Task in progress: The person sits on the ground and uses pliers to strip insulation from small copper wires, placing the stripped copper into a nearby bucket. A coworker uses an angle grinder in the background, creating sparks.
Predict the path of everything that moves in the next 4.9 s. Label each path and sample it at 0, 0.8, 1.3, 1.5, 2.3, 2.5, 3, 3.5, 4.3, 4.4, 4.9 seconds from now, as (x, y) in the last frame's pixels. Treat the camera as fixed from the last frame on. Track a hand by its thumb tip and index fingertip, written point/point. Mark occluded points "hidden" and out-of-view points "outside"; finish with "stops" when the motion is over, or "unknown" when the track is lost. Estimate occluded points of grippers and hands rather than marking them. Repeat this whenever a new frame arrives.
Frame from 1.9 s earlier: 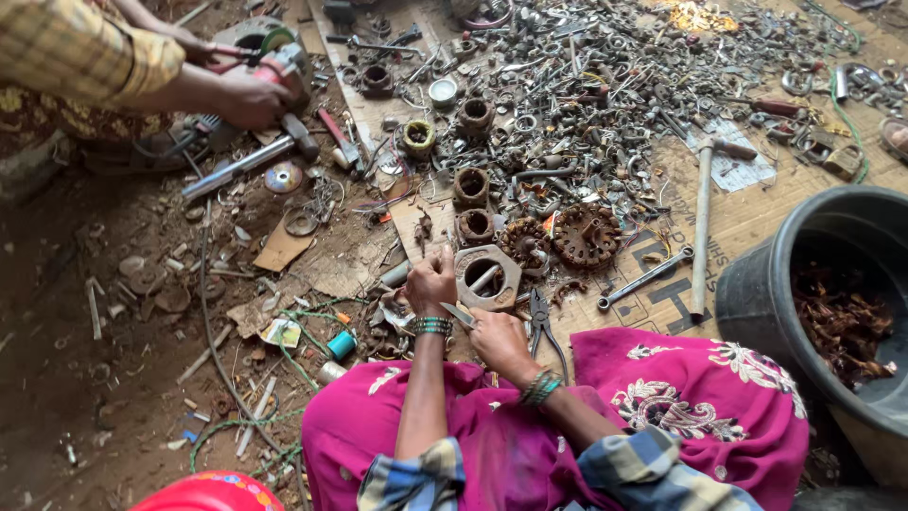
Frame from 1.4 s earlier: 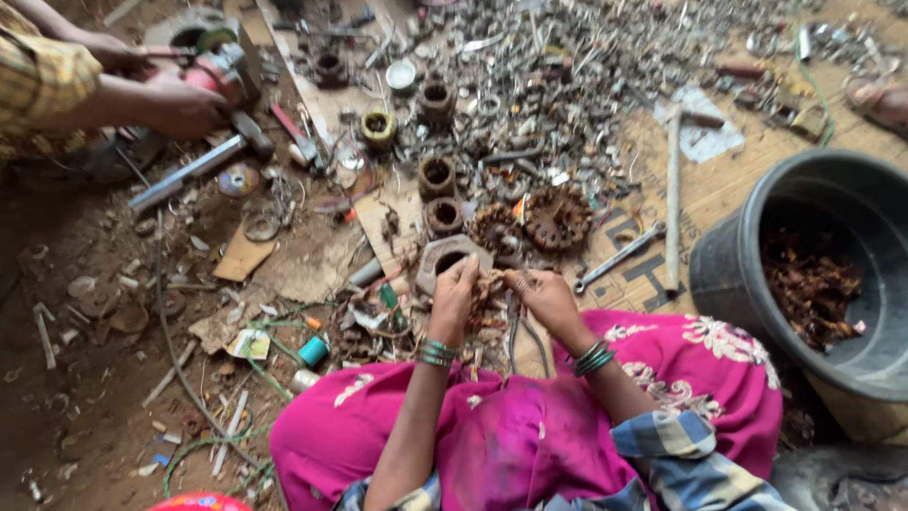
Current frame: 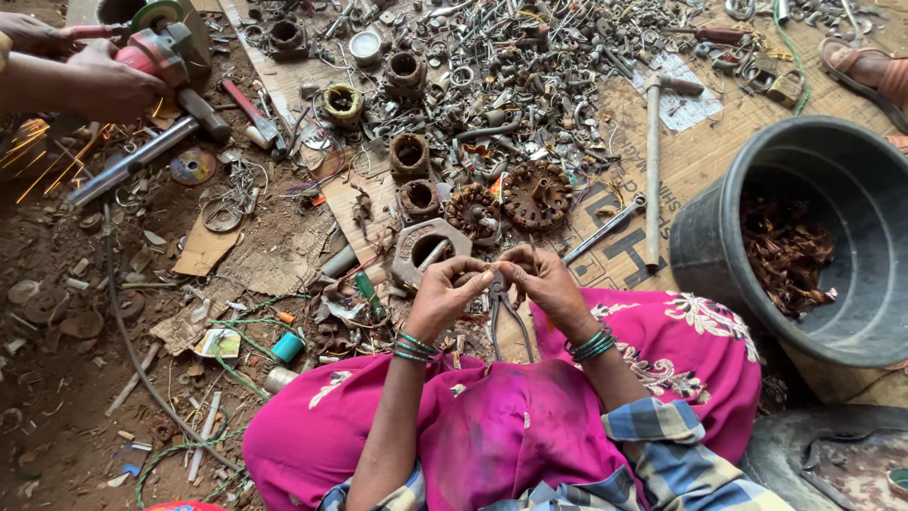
orange-handled knife: (548, 309) (528, 312) (533, 327) (536, 304) (524, 287) stops
small bundle of copper wire: (494, 270) (487, 280) (442, 307) (413, 317) (491, 301) (512, 299) (496, 297) (505, 306) (496, 288) (493, 292) (486, 300)
left hand: (491, 274)/(493, 267) (478, 266)/(475, 252) (429, 273)/(436, 279) (400, 281)/(415, 287) (487, 303)/(474, 298) (511, 296)/(495, 291) (487, 286)/(490, 281) (501, 296)/(502, 289) (488, 288)/(489, 275) (489, 290)/(487, 282) (490, 297)/(489, 295)
right hand: (503, 266)/(497, 267) (505, 271)/(498, 280) (515, 270)/(503, 282) (547, 258)/(549, 266) (519, 280)/(503, 285) (524, 307)/(525, 289) (515, 290)/(499, 294) (515, 293)/(501, 292) (494, 286)/(496, 278) (496, 288)/(499, 279) (491, 297)/(481, 279)

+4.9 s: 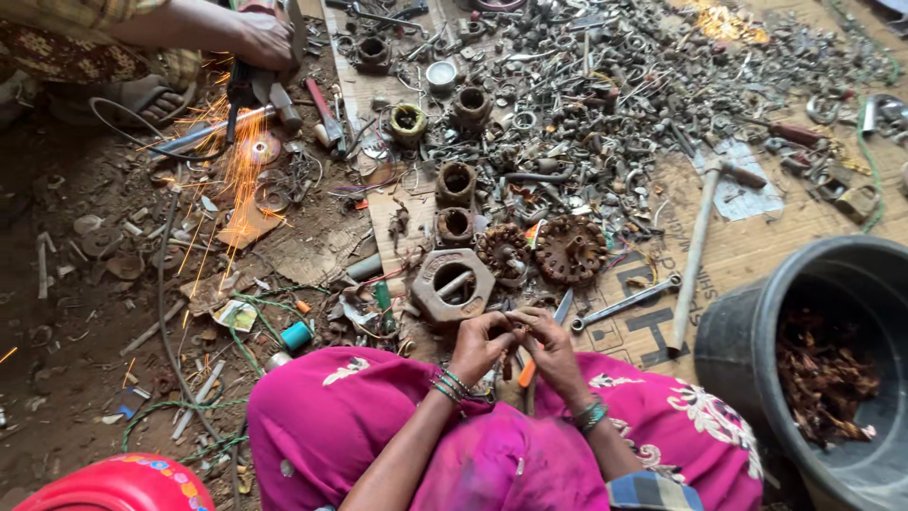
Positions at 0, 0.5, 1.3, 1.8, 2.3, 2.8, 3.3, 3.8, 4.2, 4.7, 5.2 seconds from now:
small bundle of copper wire: (512, 332) (521, 325) (513, 322) (509, 335) (515, 329) (524, 324) (519, 310) (513, 329) (515, 332) (533, 346) (526, 366)
left hand: (516, 330)/(515, 329) (521, 335)/(517, 326) (514, 321)/(516, 317) (507, 310)/(509, 308) (507, 312)/(512, 317) (512, 312)/(515, 309) (518, 319)/(514, 321) (519, 314)/(513, 314) (518, 318)/(520, 313) (527, 334)/(524, 327) (531, 343)/(534, 338)
right hand: (517, 331)/(512, 312) (528, 327)/(525, 319) (529, 324)/(512, 319) (521, 331)/(505, 324) (528, 328)/(506, 325) (531, 321)/(511, 321) (517, 328)/(520, 324) (510, 343)/(505, 334) (515, 341)/(505, 333) (540, 327)/(531, 325) (532, 341)/(522, 344)

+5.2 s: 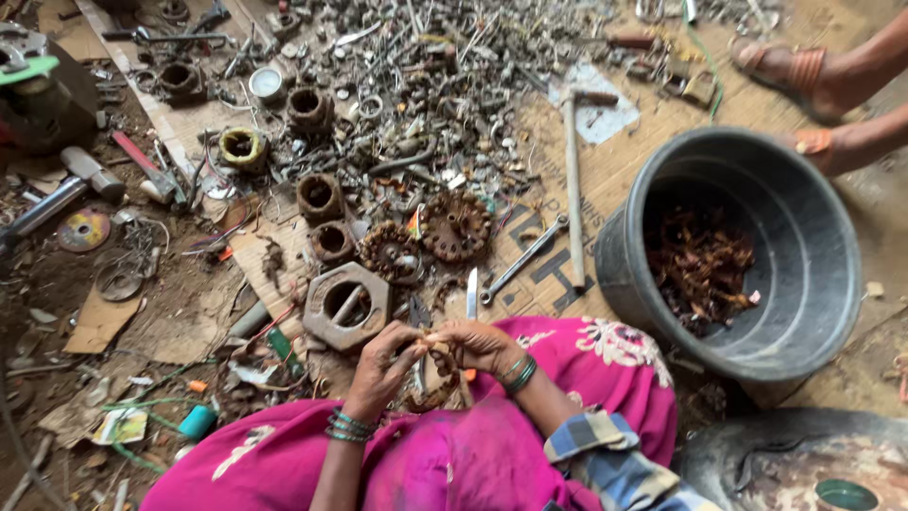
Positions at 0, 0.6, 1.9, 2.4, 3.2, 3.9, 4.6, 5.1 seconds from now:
small bundle of copper wire: (431, 369) (417, 324) (420, 336) (437, 337) (423, 326) (416, 336) (416, 329) (416, 323)
left hand: (423, 349)/(425, 343) (397, 319)/(401, 318) (404, 320)/(416, 331) (439, 356)/(430, 354) (419, 333)/(432, 332) (407, 325)/(405, 322) (408, 325)/(409, 328) (414, 328)/(409, 329)
right hand: (434, 339)/(426, 345) (429, 321)/(425, 309) (423, 321)/(419, 315) (434, 326)/(431, 327) (430, 319)/(416, 319) stops

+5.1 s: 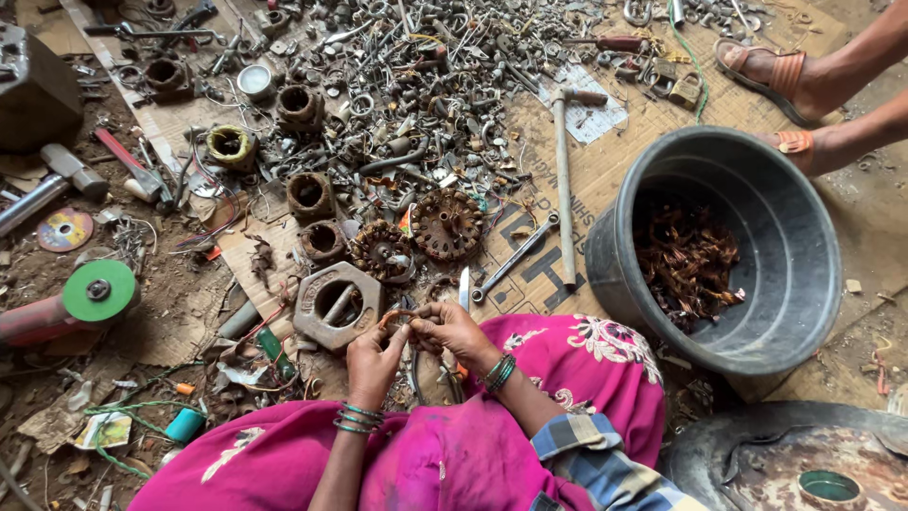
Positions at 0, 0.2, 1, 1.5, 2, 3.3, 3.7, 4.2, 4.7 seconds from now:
small bundle of copper wire: (406, 324) (415, 337) (404, 339) (395, 340) (400, 344) (399, 347) (400, 363) (410, 369) (406, 360)
left hand: (404, 328)/(399, 330) (398, 333)/(404, 350) (392, 333)/(395, 335) (398, 338)/(391, 302) (391, 334)/(397, 318) (387, 328)/(389, 313) (392, 328)/(393, 319) (392, 336)/(400, 322) (392, 339)/(392, 327)
right hand: (416, 322)/(411, 322) (418, 325)/(424, 316) (405, 343)/(397, 339) (408, 341)/(386, 335) (404, 351)/(392, 354) (402, 344)/(394, 355) (405, 344)/(408, 360) (409, 348)/(403, 362) (407, 356)/(412, 368)

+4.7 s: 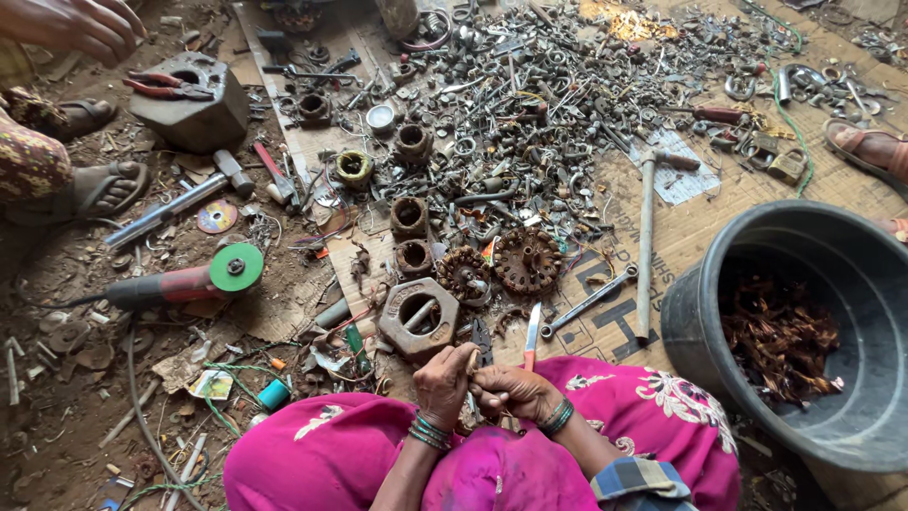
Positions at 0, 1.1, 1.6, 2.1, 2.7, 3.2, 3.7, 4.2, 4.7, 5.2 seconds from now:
small bundle of copper wire: (478, 380) (498, 362) (494, 360) (500, 347) (511, 304) (474, 340) (489, 343) (483, 344) (491, 349) (505, 338)
left hand: (469, 356)/(472, 345) (488, 358)/(483, 369) (493, 359)/(485, 379) (501, 360)/(491, 369) (491, 356)/(495, 347) (449, 329)/(489, 358) (487, 348)/(490, 356) (470, 336)/(481, 345) (478, 341)/(489, 353) (496, 360)/(494, 331)
right hand: (478, 377)/(481, 390) (504, 343)/(496, 344) (500, 349)/(492, 342) (499, 341)/(495, 343) (551, 294)/(545, 303) (496, 339)/(489, 317) (506, 330)/(500, 323) (502, 332)/(495, 325) (486, 357)/(485, 344) (515, 323)/(506, 317)

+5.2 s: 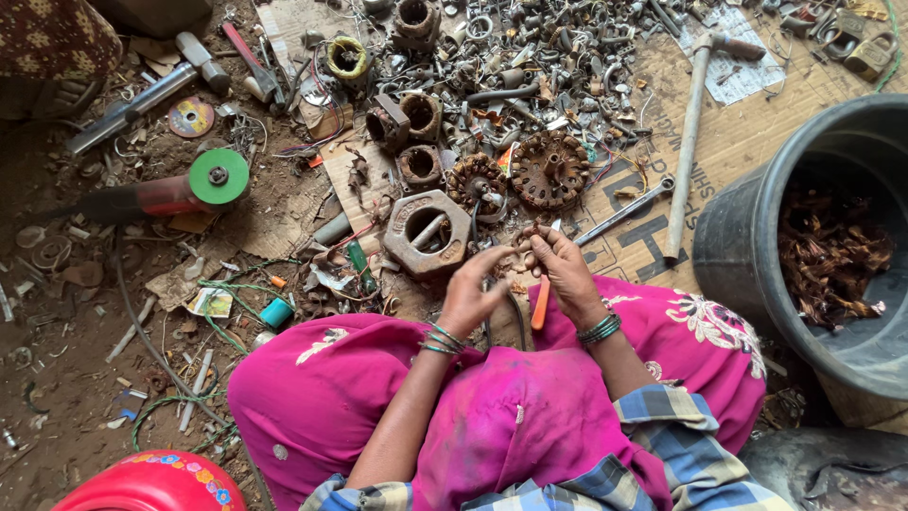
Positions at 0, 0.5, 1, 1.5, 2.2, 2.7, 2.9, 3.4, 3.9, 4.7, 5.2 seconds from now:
small bundle of copper wire: (524, 257) (519, 271) (522, 253) (485, 234) (493, 263) (501, 266) (506, 264) (505, 257) (507, 269) (517, 260) (515, 269)
left hand: (512, 280)/(511, 249) (513, 273)/(510, 272) (488, 258)/(486, 261) (478, 251)/(479, 258) (480, 253)/(489, 269) (505, 274)/(496, 262) (500, 270)/(492, 262) (500, 269)/(491, 254) (507, 271)/(506, 273) (505, 273)/(509, 278) (506, 271)/(505, 270)
right hand: (534, 240)/(524, 233) (536, 242)/(528, 233) (548, 228)/(537, 234) (638, 210)/(610, 187) (520, 252)/(507, 241) (520, 254)/(516, 247) (519, 252)/(514, 249) (524, 252)/(514, 259) (522, 259)/(511, 261) (530, 249)/(533, 268) (526, 251)/(537, 280)

